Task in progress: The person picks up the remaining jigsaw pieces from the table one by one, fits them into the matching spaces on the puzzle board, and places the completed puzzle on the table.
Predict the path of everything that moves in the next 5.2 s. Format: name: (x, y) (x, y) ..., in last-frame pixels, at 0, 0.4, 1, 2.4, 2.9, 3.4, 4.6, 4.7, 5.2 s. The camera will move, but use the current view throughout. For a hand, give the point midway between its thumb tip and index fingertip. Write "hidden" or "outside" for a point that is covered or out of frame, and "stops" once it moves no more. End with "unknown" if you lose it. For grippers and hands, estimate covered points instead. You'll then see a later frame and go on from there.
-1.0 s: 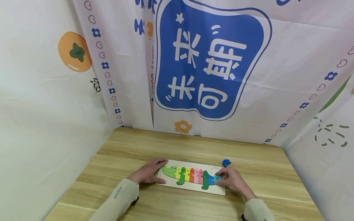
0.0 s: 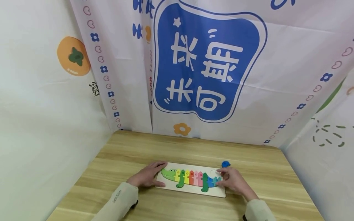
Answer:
dark blue tail-tip puzzle piece: (226, 165) (226, 165) (228, 166) (222, 159) (221, 163) (217, 171) (215, 173) stops
right hand: (212, 177) (221, 161) (221, 166) (219, 157) (216, 161) (213, 168) (212, 172) stops

